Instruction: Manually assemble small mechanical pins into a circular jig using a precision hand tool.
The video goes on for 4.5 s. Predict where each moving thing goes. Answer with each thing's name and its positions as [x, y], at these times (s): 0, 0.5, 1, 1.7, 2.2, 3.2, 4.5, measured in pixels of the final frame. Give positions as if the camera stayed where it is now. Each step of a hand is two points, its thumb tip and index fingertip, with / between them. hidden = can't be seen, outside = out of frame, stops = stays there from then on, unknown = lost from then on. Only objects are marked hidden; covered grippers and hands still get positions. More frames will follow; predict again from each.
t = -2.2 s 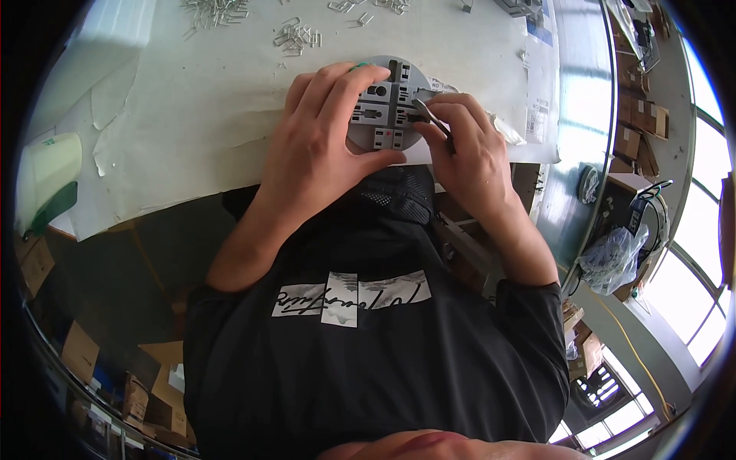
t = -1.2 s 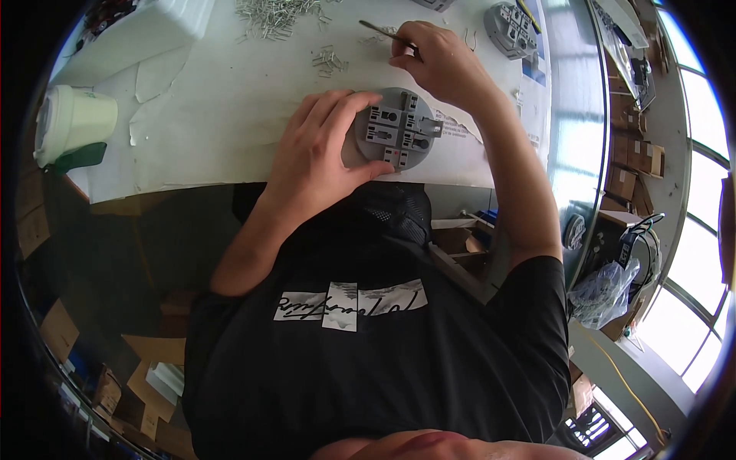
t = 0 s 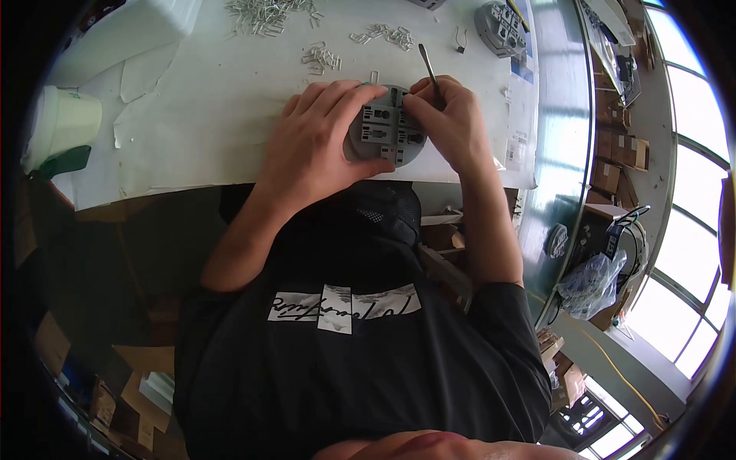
flat metal hand tool: [430, 72] [424, 70] [429, 71] [451, 71] [426, 67] [461, 72] [410, 123]
small teal tool: [365, 84] hidden hidden [357, 78] [370, 98] [379, 95] hidden
left hand: [379, 160]/[383, 92] [378, 160]/[379, 94] [371, 162]/[378, 91] [367, 94]/[368, 67] [369, 103]/[381, 86] [380, 102]/[388, 82] [381, 165]/[382, 77]
right hand: [406, 98]/[413, 100] [405, 97]/[415, 99] [408, 100]/[411, 102] [421, 82]/[414, 89] [400, 102]/[400, 100] [427, 84]/[419, 90] [426, 134]/[431, 142]

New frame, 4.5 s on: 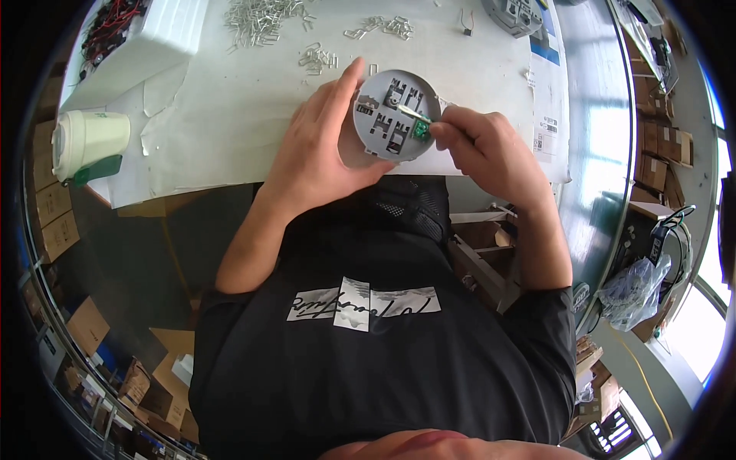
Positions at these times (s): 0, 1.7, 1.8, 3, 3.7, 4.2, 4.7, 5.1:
round gray plastic jig: [396, 114] [422, 124] [423, 123] [608, 177] stops
flat metal hand tool: [416, 115] [399, 127] [398, 127] hidden [568, 96] [564, 97] [558, 98] [552, 100]
small teal tool: hidden hidden hidden hidden [322, 109] [332, 102] [350, 86] [363, 75]
round gray plastic jig: hidden hidden hidden [582, 15] [562, 68] [507, 58] [393, 134] [446, 176]
round gray plastic jig: hidden hidden hidden [562, 16] [533, 73] [556, 75] stops
left hand: [392, 160]/[376, 70] [394, 171]/[381, 82] [393, 171]/[381, 82] [317, 108]/[325, 97] [328, 113]/[329, 96] [354, 129]/[342, 84] [370, 158]/[377, 101] [369, 113]/[375, 63]
right hand: [433, 124]/[443, 133] [418, 135]/[445, 142] [415, 136]/[443, 144] [554, 26]/[591, 24] [545, 93]/[566, 77] [526, 100]/[527, 92] [464, 49]/[459, 39] [535, 128]/[538, 126]

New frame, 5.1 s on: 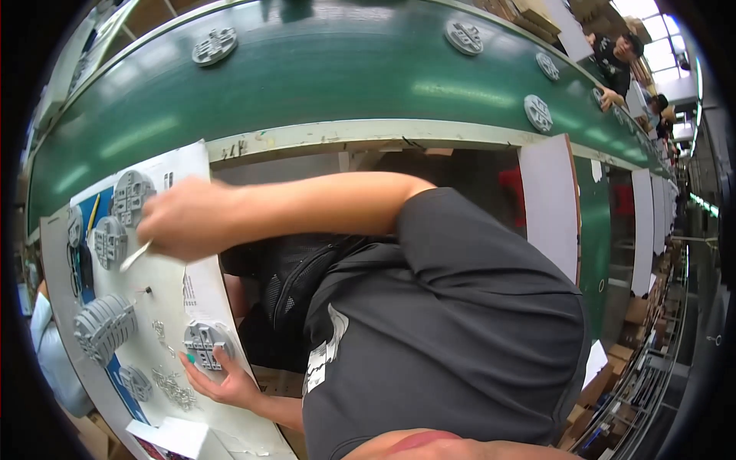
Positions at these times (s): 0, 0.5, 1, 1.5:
flat metal hand tool: [136, 255] [513, 87] [428, 84] hidden
small teal tool: [191, 358] [182, 319] [193, 272] [205, 288]
round gray plastic jig: [208, 345] [222, 322] [258, 248] [258, 248]
round gray plastic jig: [538, 113] [538, 113] [538, 113] [455, 86]
left hand: [213, 345]/[182, 351] [198, 320]/[172, 309] [208, 284]/[186, 261] [221, 295]/[200, 278]
right hand: [161, 253]/[160, 243] [501, 89]/[527, 101] [411, 82]/[417, 72] [444, 89]/[484, 67]

